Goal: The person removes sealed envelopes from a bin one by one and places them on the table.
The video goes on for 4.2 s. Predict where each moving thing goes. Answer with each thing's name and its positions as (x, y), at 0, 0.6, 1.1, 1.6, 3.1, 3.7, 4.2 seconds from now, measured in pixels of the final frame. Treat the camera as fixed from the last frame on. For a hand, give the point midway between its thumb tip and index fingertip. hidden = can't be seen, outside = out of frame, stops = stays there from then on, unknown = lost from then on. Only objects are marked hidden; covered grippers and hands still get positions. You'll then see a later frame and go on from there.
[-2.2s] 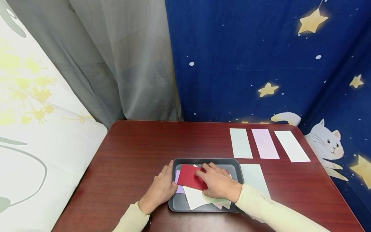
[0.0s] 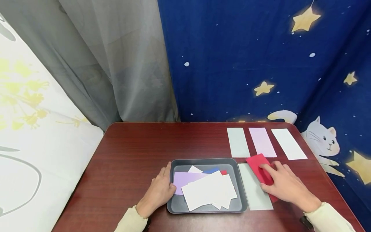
red envelope: (264, 176) (277, 184) (277, 184) (280, 177) stops
right hand: (258, 178) (270, 182) (269, 182) (249, 172) (202, 194) stops

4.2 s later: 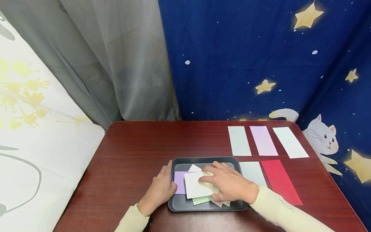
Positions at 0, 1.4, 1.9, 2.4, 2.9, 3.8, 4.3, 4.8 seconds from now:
cream white envelope: (206, 184) (225, 173) (230, 173) (237, 171) (247, 171) (273, 174) (285, 175) (296, 178)
right hand: (201, 190) (220, 178) (225, 177) (231, 175) (239, 173) (264, 175) (278, 174) (288, 174)

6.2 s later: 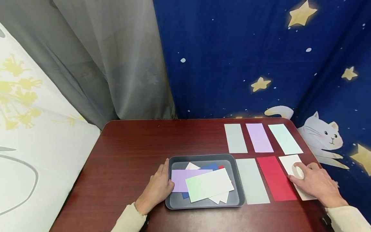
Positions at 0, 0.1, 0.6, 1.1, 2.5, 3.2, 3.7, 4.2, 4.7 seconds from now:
light green envelope: (209, 185) (209, 185) (209, 185) (209, 185) (209, 185) (209, 183) (209, 183) (207, 180) (203, 172)
left hand: (165, 171) (165, 171) (167, 168) (166, 168) (201, 180) (202, 188) (201, 186) (199, 182) (197, 175)
right hand: (292, 171) (291, 169) (256, 163) (229, 169) stops

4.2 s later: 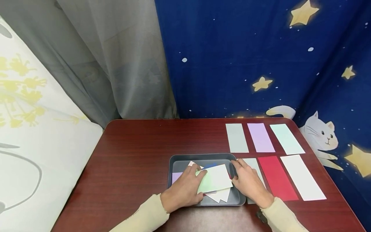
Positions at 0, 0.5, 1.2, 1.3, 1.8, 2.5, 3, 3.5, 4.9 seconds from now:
light green envelope: (209, 180) (204, 172) (177, 150) (173, 149) (162, 148) (158, 152) stops
lavender envelope: (176, 177) (176, 177) (176, 177) (176, 177) (176, 177) (176, 177) (176, 177) (176, 177) (195, 181)
left hand: (201, 182) (199, 175) (172, 154) (168, 152) (159, 149) (157, 152) (157, 155) (163, 151) (191, 185)

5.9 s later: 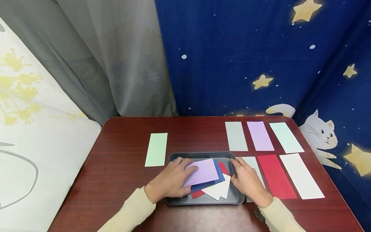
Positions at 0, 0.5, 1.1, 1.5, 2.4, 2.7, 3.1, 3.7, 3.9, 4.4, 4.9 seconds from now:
lavender envelope: (196, 174) (186, 163) (166, 150) (154, 146) (133, 149) stops
dark blue envelope: (208, 184) (208, 184) (208, 184) (208, 184) (208, 184) (208, 184) (208, 184) (208, 184) (208, 184) (201, 179) (201, 178)
left hand: (191, 177) (182, 167) (161, 153) (150, 149) (131, 150) (132, 150) (143, 146) (179, 161) (189, 172) (190, 183) (190, 181)

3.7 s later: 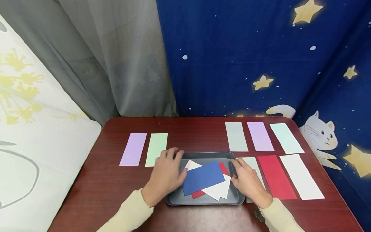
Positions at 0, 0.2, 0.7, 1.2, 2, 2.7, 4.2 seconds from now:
dark blue envelope: (202, 179) (202, 179) (203, 178) (202, 177) (193, 166) (160, 153) (107, 149)
left hand: (180, 161) (189, 172) (191, 183) (190, 181) (184, 172) (152, 159) (99, 156)

